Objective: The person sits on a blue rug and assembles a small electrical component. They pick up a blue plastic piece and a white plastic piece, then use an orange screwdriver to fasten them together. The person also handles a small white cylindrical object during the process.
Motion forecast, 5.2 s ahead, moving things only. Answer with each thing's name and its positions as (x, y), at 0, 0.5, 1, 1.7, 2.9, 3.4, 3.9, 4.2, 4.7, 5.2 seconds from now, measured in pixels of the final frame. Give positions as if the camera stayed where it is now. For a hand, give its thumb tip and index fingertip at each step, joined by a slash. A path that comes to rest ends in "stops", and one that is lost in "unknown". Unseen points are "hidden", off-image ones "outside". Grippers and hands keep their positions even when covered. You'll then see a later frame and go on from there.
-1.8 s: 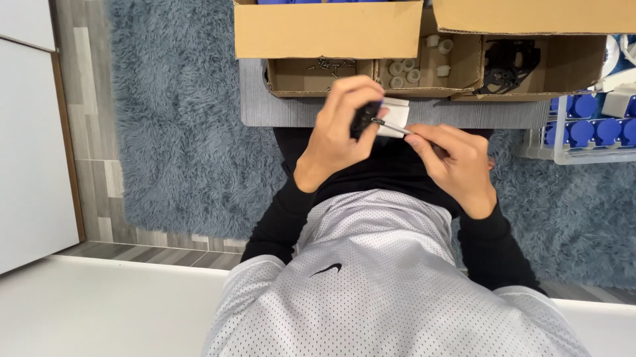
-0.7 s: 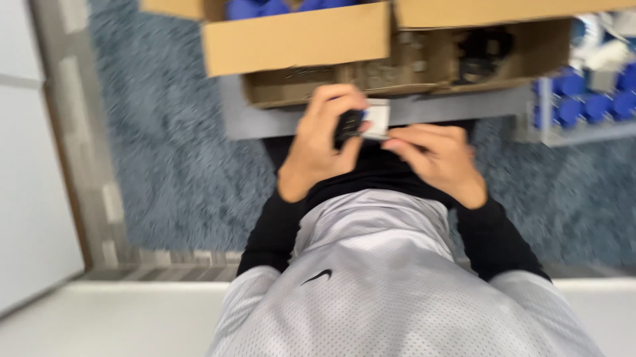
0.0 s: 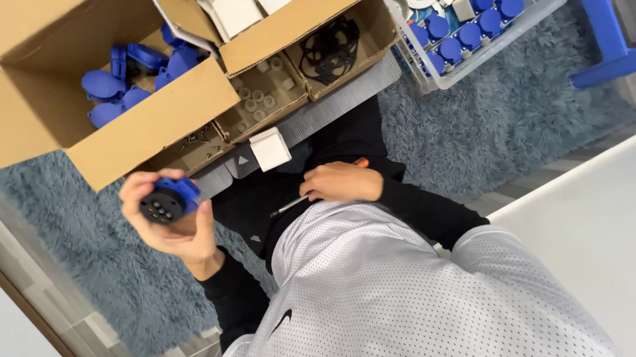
blue flip-lid socket with black back: (169, 200) (224, 187) (255, 170) (266, 170) (269, 185) (289, 184) (267, 172) (262, 173) (265, 173) (256, 179)
left hand: (209, 197)/(147, 188) (202, 205)/(221, 162) (237, 170)/(258, 137) (302, 184)/(251, 143) (253, 200)/(256, 165) (228, 168)/(262, 171) (290, 188)/(250, 158) (289, 187)/(240, 157) (287, 186)/(251, 170) (281, 187)/(248, 154)
right hand: (309, 198)/(304, 198) (293, 197)/(291, 194) (277, 188)/(268, 160) (274, 180)/(264, 146) (288, 203)/(269, 156) (312, 195)/(283, 159) (290, 189)/(275, 142) (283, 191)/(267, 143) (289, 181)/(276, 141) (275, 179)/(267, 156)

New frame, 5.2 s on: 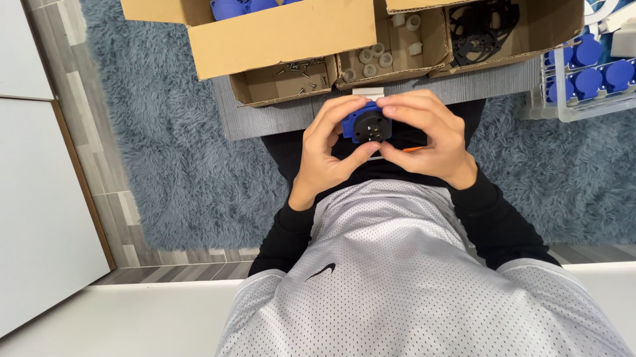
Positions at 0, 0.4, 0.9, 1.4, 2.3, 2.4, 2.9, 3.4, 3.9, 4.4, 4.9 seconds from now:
blue flip-lid socket with black back: (368, 124) (367, 125) (364, 126) (368, 123) outside outside outside hidden hidden hidden hidden
white plastic housing: (368, 94) (368, 94) (368, 94) (368, 94) (368, 94) (368, 94) (368, 94) (368, 94) (359, 105) (372, 121) (398, 122)
assembled blue and white socket: hidden hidden hidden hidden hidden hidden hidden hidden (591, 49) (587, 34) (587, 34)
left hand: (376, 144)/(361, 97) (379, 145)/(367, 112) (360, 142)/(350, 98) (381, 145)/(367, 112) outside outside (366, 153)/(365, 134) (362, 150)/(360, 138) (376, 126)/(354, 97) (372, 146)/(356, 101) (390, 147)/(403, 145)
right hand: (370, 135)/(382, 107) (385, 130)/(383, 99) (378, 141)/(384, 113) (386, 127)/(386, 94) (506, 99)/(507, 88) (582, 67)/(581, 62) (547, 70)/(574, 40) unknown

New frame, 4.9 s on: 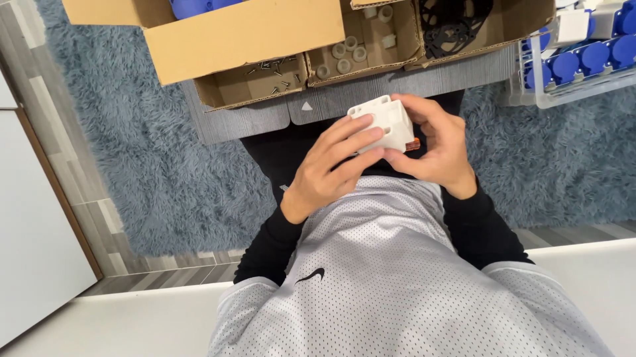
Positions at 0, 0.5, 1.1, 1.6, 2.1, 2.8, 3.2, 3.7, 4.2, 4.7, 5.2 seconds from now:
white plastic housing: (383, 125) (380, 142) (369, 112) (364, 105) (361, 113) stops
left hand: (376, 152)/(388, 150) (362, 147)/(353, 132) (340, 126)/(327, 103) (318, 121)/(317, 108) (331, 113)/(339, 114) (342, 109)/(347, 100) (340, 109)/(343, 104) (340, 108)/(344, 104) stops
right hand: (383, 156)/(400, 94) (378, 161)/(389, 108) (369, 125)/(373, 86) (363, 119)/(367, 82) (361, 126)/(361, 91) (362, 128)/(361, 92) (348, 137)/(365, 88) (347, 131)/(362, 92) (348, 130)/(359, 94) stops

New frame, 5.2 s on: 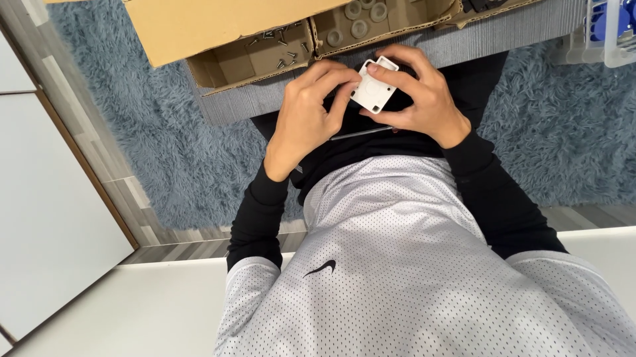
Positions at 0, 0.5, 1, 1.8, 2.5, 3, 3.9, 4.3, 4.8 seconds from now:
left hand: (353, 83)/(359, 77) (353, 87)/(359, 81) (354, 87)/(358, 82) (357, 90)/(361, 85) (354, 87)/(356, 82) (355, 88)/(358, 81) (355, 89)/(357, 83) (354, 92)/(357, 90) (359, 75)/(363, 69)
right hand: (360, 108)/(370, 67) (361, 109)/(370, 69) (363, 108)/(371, 68) (363, 110)/(369, 72) (364, 112)/(370, 70) (363, 111)/(369, 71) (364, 111)/(370, 70) (364, 110)/(371, 67) (364, 114)/(381, 54)

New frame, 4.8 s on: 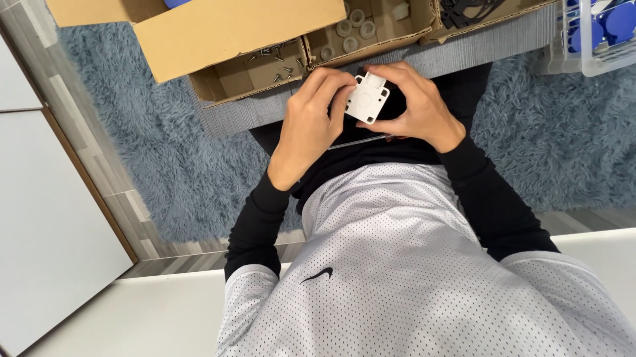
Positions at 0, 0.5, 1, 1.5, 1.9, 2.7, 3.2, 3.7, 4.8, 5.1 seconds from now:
white plastic housing: (367, 98) (367, 98) (368, 98) (368, 99) (370, 98) (378, 98) (362, 95) (365, 96) (374, 139) (367, 126)
left hand: (350, 87)/(353, 82) (353, 91)/(356, 84) (354, 91)/(358, 86) (354, 90)/(359, 86) (360, 95)/(361, 93) (382, 96)/(382, 95) (338, 101)/(342, 99) (313, 101)/(314, 96) (350, 167)/(345, 104) (352, 158)/(332, 97)
right hand: (357, 124)/(371, 68) (357, 123)/(369, 68) (357, 122)/(368, 67) (356, 120)/(365, 67) (356, 119)/(365, 67) (355, 119)/(366, 68) (355, 120)/(363, 67) (358, 121)/(368, 65) (354, 161)/(391, 115) (354, 153)/(386, 93)

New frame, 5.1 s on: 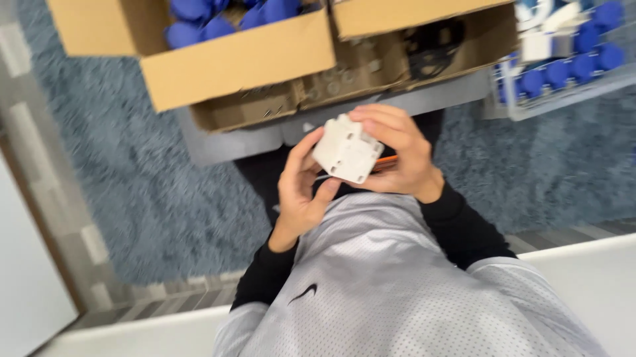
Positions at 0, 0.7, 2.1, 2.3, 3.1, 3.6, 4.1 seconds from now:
assembled blue and white socket: hidden hidden hidden hidden hidden (619, 97) (379, 135)
left hand: (334, 178)/(316, 127) (361, 171)/(359, 144) (376, 176)/(375, 159) (379, 177)/(377, 160) (383, 176)/(383, 161) (373, 172)/(375, 162) (304, 158)/(302, 140)
right hand: (337, 173)/(364, 121) outside unknown

